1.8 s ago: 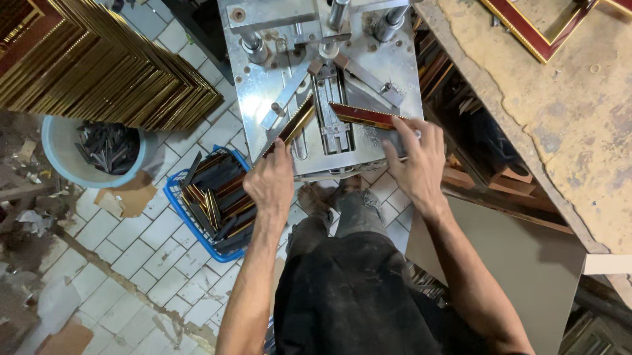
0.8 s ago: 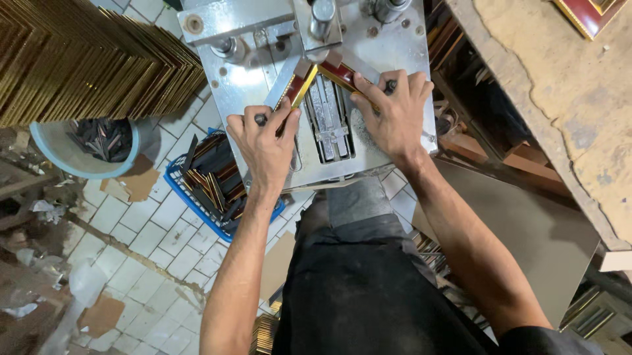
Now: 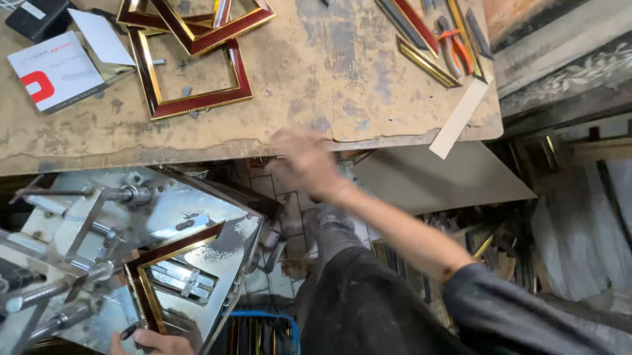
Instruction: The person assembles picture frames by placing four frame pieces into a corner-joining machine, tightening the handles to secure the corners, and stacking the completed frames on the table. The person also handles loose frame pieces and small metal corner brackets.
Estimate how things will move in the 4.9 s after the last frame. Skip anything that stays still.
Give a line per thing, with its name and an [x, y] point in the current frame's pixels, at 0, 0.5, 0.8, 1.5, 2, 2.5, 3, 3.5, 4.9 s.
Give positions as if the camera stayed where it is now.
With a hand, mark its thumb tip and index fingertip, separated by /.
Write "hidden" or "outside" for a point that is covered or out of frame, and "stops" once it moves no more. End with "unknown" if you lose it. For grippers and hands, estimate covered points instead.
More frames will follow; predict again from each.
red and gold frame piece: [145, 299] [145, 299] [145, 299] [145, 299] [183, 328] [178, 324] [178, 324] [178, 324] hidden
red and gold frame piece: [180, 245] [180, 245] [180, 245] [180, 245] [201, 267] [206, 271] [206, 271] [206, 271] hidden
red and gold frame piece: hidden [260, 198] [280, 186] outside outside [160, 292] [151, 275] [149, 277] hidden
red and gold frame piece: [427, 62] [396, 16] [390, 16] [171, 268] [168, 265] [166, 262] [135, 256] [141, 252] hidden
left hand: [142, 330]/[119, 335] [271, 193]/[263, 192] [288, 178]/[280, 166] [206, 326]/[179, 350] outside [178, 309]/[162, 309] [170, 287]/[152, 287] [165, 283]/[152, 285] [165, 284]/[147, 285]
right hand: [275, 166]/[276, 144] [409, 64]/[416, 52] [396, 53]/[399, 38] [236, 244]/[210, 232] [237, 261]/[216, 256] [234, 237]/[212, 227] [196, 237]/[177, 232] [193, 236]/[190, 225] [196, 236]/[179, 232]

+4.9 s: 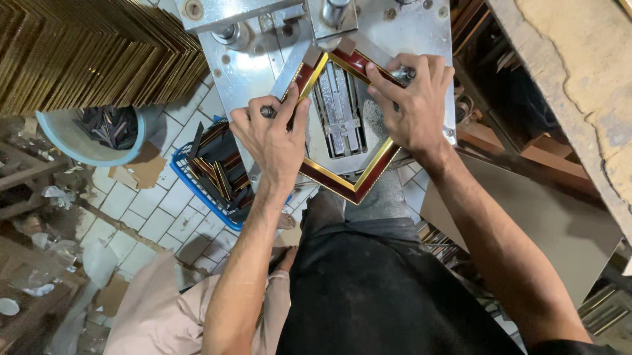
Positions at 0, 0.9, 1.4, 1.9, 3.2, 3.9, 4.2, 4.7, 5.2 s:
red and gold picture frame: [341, 126] [338, 154] [353, 149] [342, 126] outside outside outside outside outside
left hand: [308, 103]/[295, 86] [310, 212]/[314, 203] [314, 147]/[298, 127] [311, 104]/[297, 94] [391, 109]/[372, 101] [362, 119]/[357, 113] [368, 109]/[358, 99] outside outside
right hand: [373, 92]/[371, 73] [331, 132]/[329, 106] [392, 139]/[398, 126] [372, 95]/[375, 79] outside [523, 39]/outside [541, 38]/outside outside outside

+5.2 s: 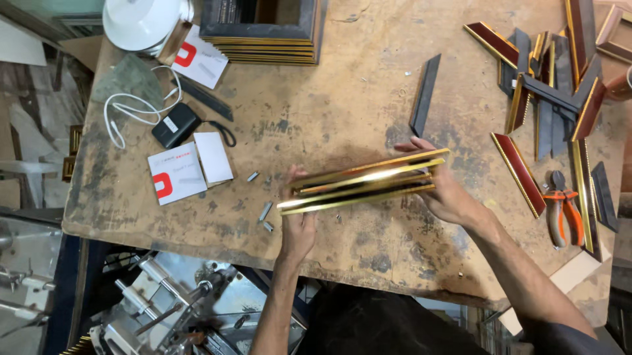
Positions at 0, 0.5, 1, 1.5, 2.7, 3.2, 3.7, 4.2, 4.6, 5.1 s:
red and gold picture frame: [357, 197] [381, 203] outside outside outside hidden hidden hidden hidden hidden
stack of red and gold picture frames: [365, 179] [377, 188] outside [276, 7] outside hidden hidden hidden hidden hidden
left hand: [319, 195]/[297, 166] [321, 199]/[321, 179] outside/[214, 5] outside/[222, 4] [264, 305]/[257, 300] [274, 346]/[271, 340] outside outside outside outside
right hand: [407, 189]/[411, 140] [405, 182]/[403, 162] outside outside [377, 211]/[366, 214] [375, 214]/[364, 218] [336, 313]/[339, 318] [304, 308]/[308, 310] outside outside

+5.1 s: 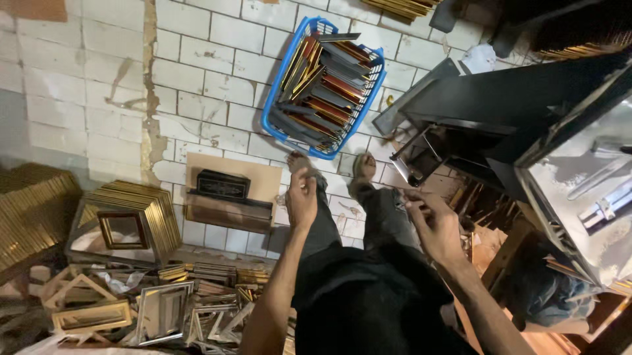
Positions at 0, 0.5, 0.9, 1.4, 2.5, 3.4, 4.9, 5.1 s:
bundle of frame pieces: [314, 118] [314, 118] [315, 134] [313, 133] [314, 134] [314, 135] [351, 144] [364, 141]
left hand: [313, 176]/[305, 166] [305, 121]/[284, 125] [303, 121]/[275, 135] [297, 133]/[284, 140] [322, 127]/[299, 143] [324, 131]/[319, 134] [358, 159]/[339, 144] [366, 158]/[338, 132]
right hand: [411, 205]/[410, 192] [328, 108]/[320, 83] [316, 99]/[305, 91] [335, 79]/[340, 76] [331, 134]/[340, 95] [326, 134]/[326, 116] [373, 152]/[374, 150] [386, 150]/[387, 143]

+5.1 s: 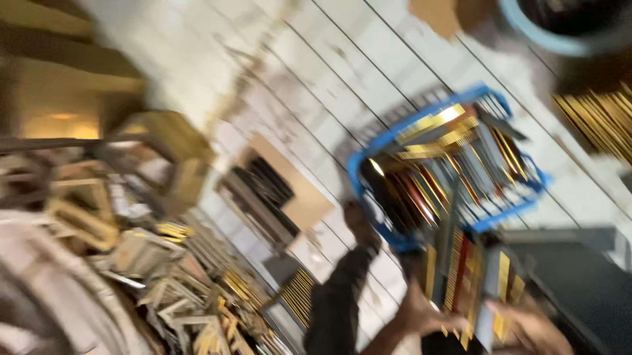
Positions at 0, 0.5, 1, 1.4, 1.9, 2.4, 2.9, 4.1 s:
bundle of frame pieces: [466, 276] [508, 342] outside outside outside outside outside outside
left hand: [467, 324]/[444, 253] outside/[465, 314] outside outside outside outside outside outside
right hand: [482, 298]/[483, 280] [508, 342]/[504, 317] outside outside outside outside outside outside

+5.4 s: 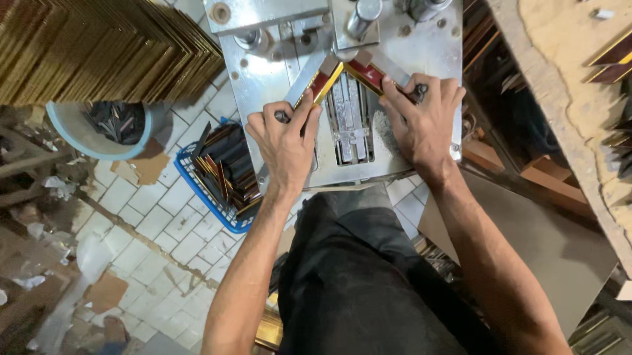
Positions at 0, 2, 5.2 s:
red and gold frame piece: [318, 87] [321, 147] [321, 147]
left hand: [320, 115]/[311, 96] [252, 164]/[268, 135] [284, 164]/[297, 129]
right hand: [386, 105]/[386, 86] [380, 91]/[390, 76] unknown

